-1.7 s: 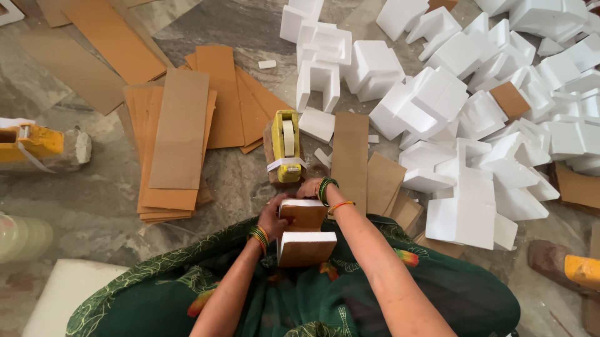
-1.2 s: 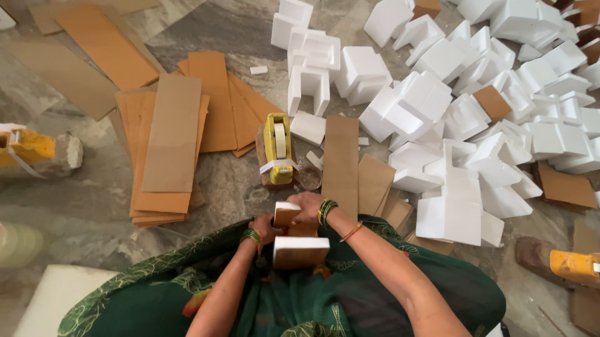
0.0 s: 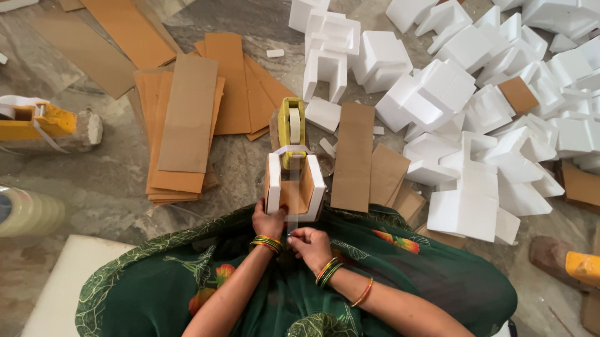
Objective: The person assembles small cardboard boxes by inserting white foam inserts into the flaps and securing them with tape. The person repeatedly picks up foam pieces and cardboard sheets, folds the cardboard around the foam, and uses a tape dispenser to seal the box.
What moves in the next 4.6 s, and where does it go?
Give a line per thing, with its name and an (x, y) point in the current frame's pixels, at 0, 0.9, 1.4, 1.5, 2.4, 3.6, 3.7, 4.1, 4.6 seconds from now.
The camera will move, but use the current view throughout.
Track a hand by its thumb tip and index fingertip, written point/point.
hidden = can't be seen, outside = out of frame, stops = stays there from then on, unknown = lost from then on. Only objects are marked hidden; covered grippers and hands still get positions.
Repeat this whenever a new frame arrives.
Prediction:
U-shaped foam piece covered with cardboard: (294, 188) (296, 189) (293, 216) (294, 217) (309, 224) (322, 230) (318, 233) (312, 251) (54, 123)
left hand: (284, 207)/(267, 198) (286, 209)/(280, 205) (281, 237)/(270, 228) (280, 238)/(271, 231) (289, 236)/(269, 209) (304, 255)/(325, 262) (303, 259)/(324, 264) (295, 273)/(316, 279) (160, 201)/(146, 170)
right hand: (291, 240)/(291, 236) (338, 161)/(323, 158) (304, 175)/(300, 179) (290, 180)/(290, 184) (310, 165)/(307, 170) (329, 229)/(301, 178) (326, 232)/(296, 177) (312, 238)/(289, 208) (360, 173)/(361, 171)

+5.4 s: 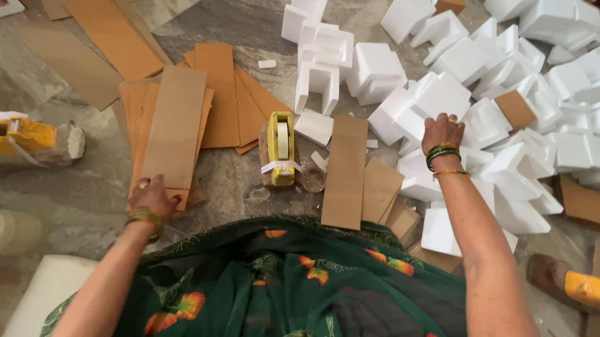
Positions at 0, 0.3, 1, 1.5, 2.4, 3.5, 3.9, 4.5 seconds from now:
white U-shaped foam insert: (433, 106) (433, 106) (455, 128) (349, 210) (352, 192) (285, 225) (290, 223) (297, 223)
long brown cardboard strip: (174, 127) (179, 130) (180, 134) (189, 130) (291, 226) (324, 202) (324, 202) (317, 196)
left hand: (179, 196)/(158, 173) (190, 184)/(159, 172) (156, 169)/(148, 162) (205, 182)/(168, 162) (272, 276)/(263, 231) (263, 264)/(271, 234) (271, 243)/(288, 233) (291, 245)/(292, 243)
right hand: (431, 131)/(432, 128) (412, 144)/(438, 108) (459, 145)/(464, 123) (373, 219)/(376, 194) (377, 206)/(396, 187) (307, 227)/(307, 198) (307, 226)/(306, 199) (334, 201)/(336, 194)

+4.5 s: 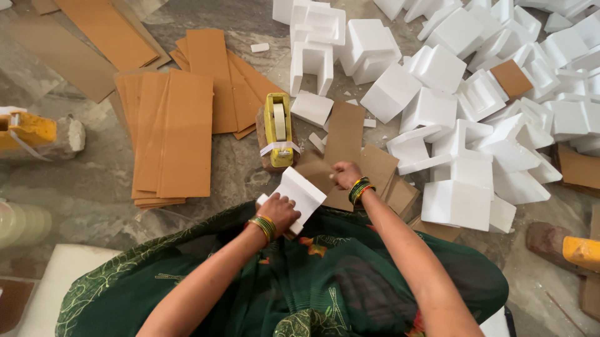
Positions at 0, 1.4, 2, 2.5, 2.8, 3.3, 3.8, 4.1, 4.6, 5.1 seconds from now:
white U-shaped foam insert: (294, 198) (267, 181) (252, 173) (255, 180) (270, 199) (273, 191) stops
long brown cardboard strip: (313, 173) (282, 208) hidden hidden hidden (266, 235) stops
short brown cardboard sheet: (378, 170) (373, 153) (270, 171) (265, 153) (264, 162) (258, 158) (263, 163) (260, 165) (252, 152) (258, 159)
left hand: (290, 220)/(290, 219) (273, 205)/(281, 188) (276, 202)/(279, 193) (277, 208)/(281, 200) (252, 187)/(250, 180) (254, 185)/(257, 176) (257, 183)/(253, 180) (258, 179)/(255, 171) (261, 169)/(262, 154) (261, 170)/(261, 157)
right hand: (331, 177)/(332, 170) (379, 160)/(384, 157) (314, 171)/(307, 168) (282, 180)/(286, 176) (282, 185)/(286, 178) (281, 189)/(294, 184) (285, 185)/(295, 195) (286, 186)/(300, 172) (278, 182)/(285, 167) (278, 178)/(293, 161)

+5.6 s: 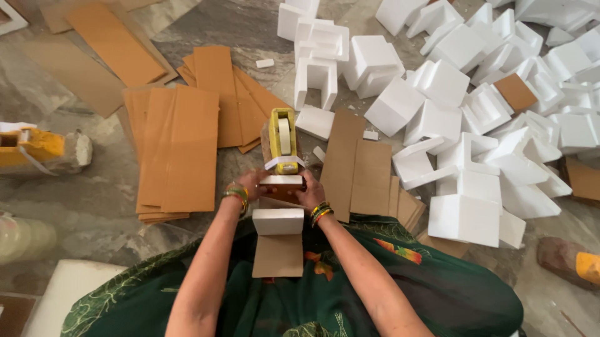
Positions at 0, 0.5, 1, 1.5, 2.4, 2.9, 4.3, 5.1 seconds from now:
white U-shaped foam insert: (279, 205) (275, 208) (273, 212) (276, 212) (280, 213) (282, 213) (292, 219) (291, 220)
long brown cardboard strip: (278, 254) (272, 258) (270, 262) (273, 264) (279, 263) (275, 264) (286, 272) (285, 271)
short brown cardboard sheet: (281, 195) (280, 199) (278, 201) (284, 201) (286, 204) (289, 209) (294, 207) (282, 209)
left hand: (269, 189)/(272, 174) (274, 189)/(278, 175) (276, 191)/(278, 179) (286, 197)/(276, 177) (285, 200)/(277, 179) (287, 202)/(281, 183) (272, 202)/(277, 185) (280, 203)/(276, 187)
right hand: (289, 189)/(298, 174) (289, 190)/(294, 175) (288, 181)/(288, 180) (294, 205)/(295, 202) (291, 174)/(293, 175) (303, 205)/(302, 197) (283, 160)/(285, 162) (284, 214)/(284, 210)

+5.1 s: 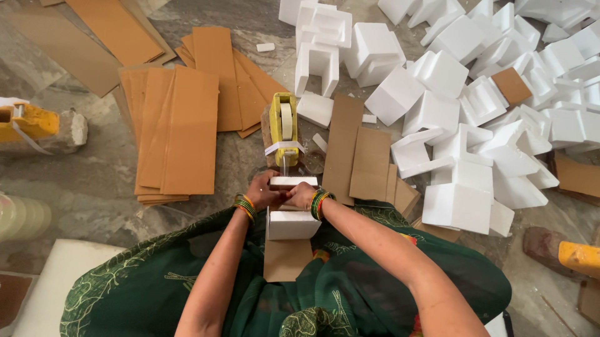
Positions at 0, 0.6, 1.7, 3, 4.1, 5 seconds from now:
white U-shaped foam insert: (293, 209) (296, 209) (297, 216) (300, 214) (311, 204) (304, 187)
long brown cardboard strip: (287, 258) (291, 259) (287, 267) (284, 231) (305, 163) (307, 142)
short brown cardboard sheet: (284, 198) (293, 197) (299, 202) (297, 212) (309, 206) (301, 178)
left hand: (283, 192)/(279, 177) (282, 196)/(277, 185) (284, 204)/(287, 188) (285, 204)/(290, 175) (294, 192)/(285, 170) (267, 182)/(270, 156)
right hand: (285, 204)/(285, 200) (284, 161)/(289, 163) (286, 182)/(296, 184) (312, 200)/(324, 167) (315, 190)/(320, 160) (315, 177)/(324, 168)

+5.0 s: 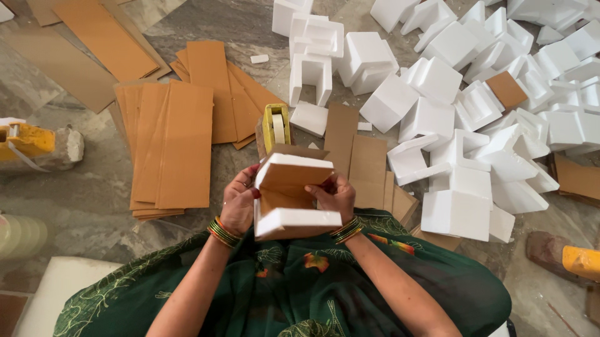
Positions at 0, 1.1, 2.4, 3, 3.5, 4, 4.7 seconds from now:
white U-shaped foam insert: (296, 197) (300, 203) (281, 222) (284, 219) (282, 217) (282, 218) (276, 219)
long brown cardboard strip: (298, 152) (292, 164) (283, 254) (288, 243) (286, 240) (284, 240) (277, 244)
short brown cardboard sheet: (293, 188) (292, 201) (281, 222) (284, 209) stops
left hand: (259, 193)/(261, 166) (264, 201)/(268, 175) (281, 203)/(273, 188) (282, 205)/(271, 195) (272, 190)/(270, 186) (279, 195)/(282, 183) (272, 201)/(281, 184)
right hand: (307, 186)/(317, 177) (308, 186)/(307, 181) (284, 213)/(284, 203) (295, 187)/(290, 182) (290, 186)/(287, 181) (289, 188)/(286, 184) (281, 162)/(283, 162)

